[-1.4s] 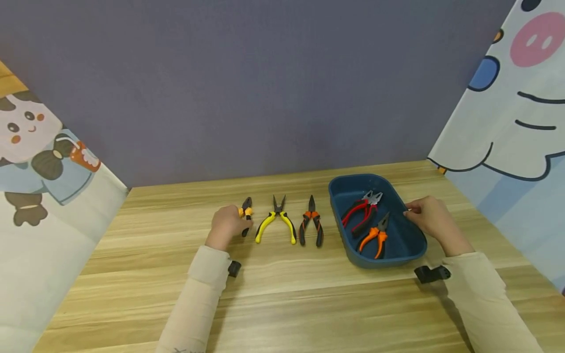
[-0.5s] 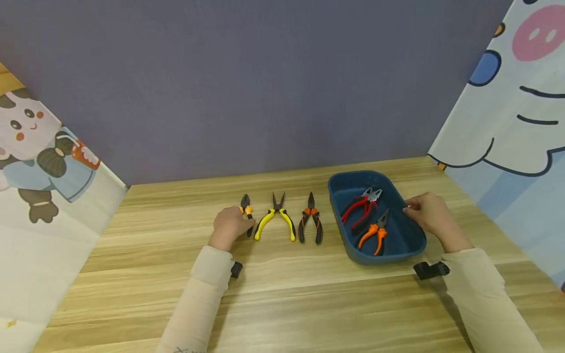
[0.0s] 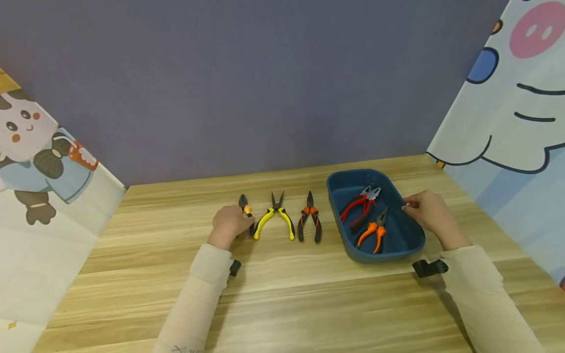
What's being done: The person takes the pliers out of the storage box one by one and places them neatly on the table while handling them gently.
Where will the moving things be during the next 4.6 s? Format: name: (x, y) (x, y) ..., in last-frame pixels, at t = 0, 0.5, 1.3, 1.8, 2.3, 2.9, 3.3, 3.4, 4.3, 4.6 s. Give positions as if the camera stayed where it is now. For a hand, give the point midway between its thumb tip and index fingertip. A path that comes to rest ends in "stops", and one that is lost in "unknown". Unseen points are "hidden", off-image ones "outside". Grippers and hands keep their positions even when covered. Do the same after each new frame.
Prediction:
left hand: (248, 225) (252, 219) (291, 213) (314, 213) (335, 211) (355, 213) (362, 215) (363, 215) (370, 220) (369, 218)

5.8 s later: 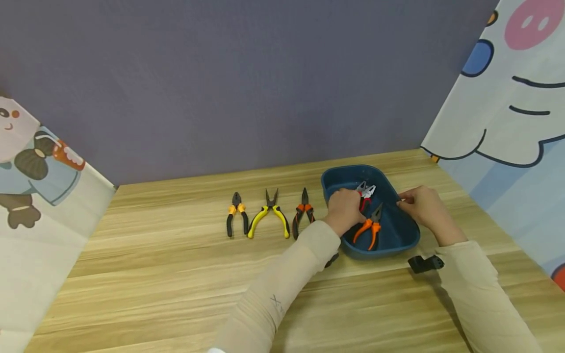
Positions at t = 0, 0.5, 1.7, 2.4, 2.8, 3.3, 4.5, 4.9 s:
large red and black pliers: (364, 200) (365, 197) (346, 191) (305, 198) (290, 200) (270, 203) (224, 200) (216, 204)
left hand: (365, 219) (367, 215) (344, 211) (304, 215) (287, 215) (266, 223) (225, 219) (216, 222)

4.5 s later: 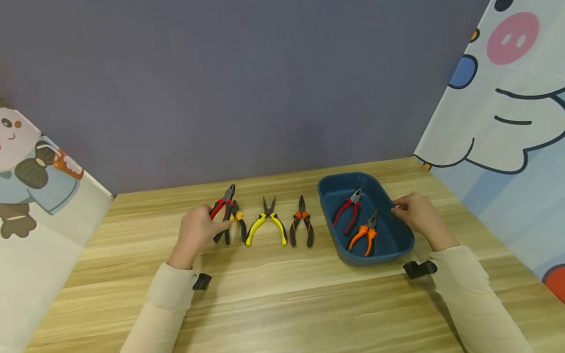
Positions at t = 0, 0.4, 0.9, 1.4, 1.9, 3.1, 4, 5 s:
large red and black pliers: (222, 206) (215, 210) (211, 214) (211, 218) (211, 220) (212, 221) hidden (212, 222)
left hand: (223, 225) (214, 228) (210, 232) (210, 234) (213, 236) (212, 235) (244, 219) (301, 213)

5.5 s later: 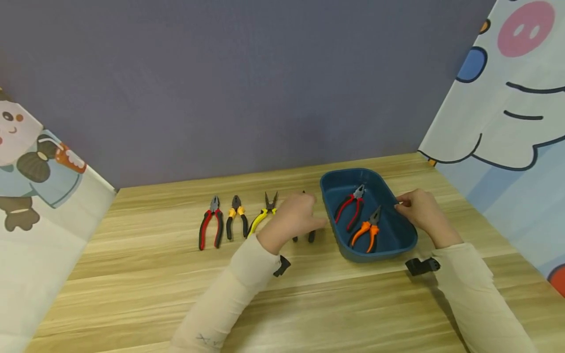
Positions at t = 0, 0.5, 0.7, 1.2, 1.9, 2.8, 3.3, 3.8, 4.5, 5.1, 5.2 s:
orange-handled long-nose pliers: (369, 229) (369, 229) (369, 229) (369, 229) (372, 228) (373, 226) (372, 227) (373, 226) (371, 215) (343, 204) (337, 206)
left hand: (323, 220) (345, 219) (357, 222) (369, 237) (373, 245) (377, 239) (379, 240) (380, 242) (375, 234) (345, 227) (340, 229)

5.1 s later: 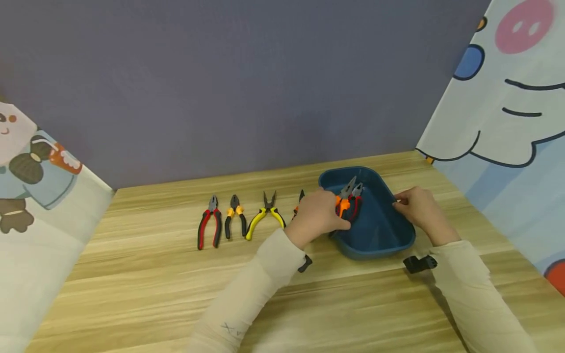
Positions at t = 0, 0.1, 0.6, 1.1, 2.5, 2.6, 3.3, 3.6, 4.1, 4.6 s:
orange-handled long-nose pliers: (342, 203) (336, 205) (305, 209) (275, 212) (217, 217) (213, 217) (194, 218) (192, 219) (192, 221) (188, 221)
left hand: (344, 226) (339, 227) (308, 231) (277, 232) (217, 235) (214, 235) (196, 234) (194, 235) stops

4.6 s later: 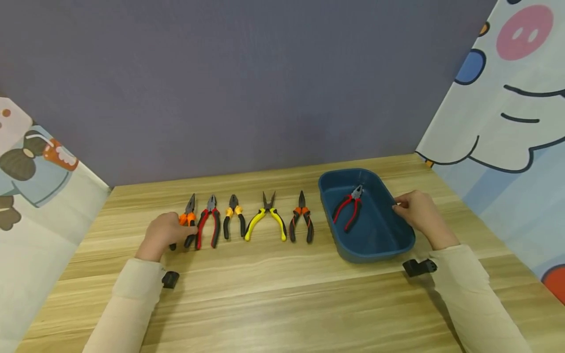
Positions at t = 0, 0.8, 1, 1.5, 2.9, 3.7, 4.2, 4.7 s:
left hand: (188, 234) (185, 237) (185, 239) (184, 239) (232, 213) (284, 213) (309, 209) (333, 207)

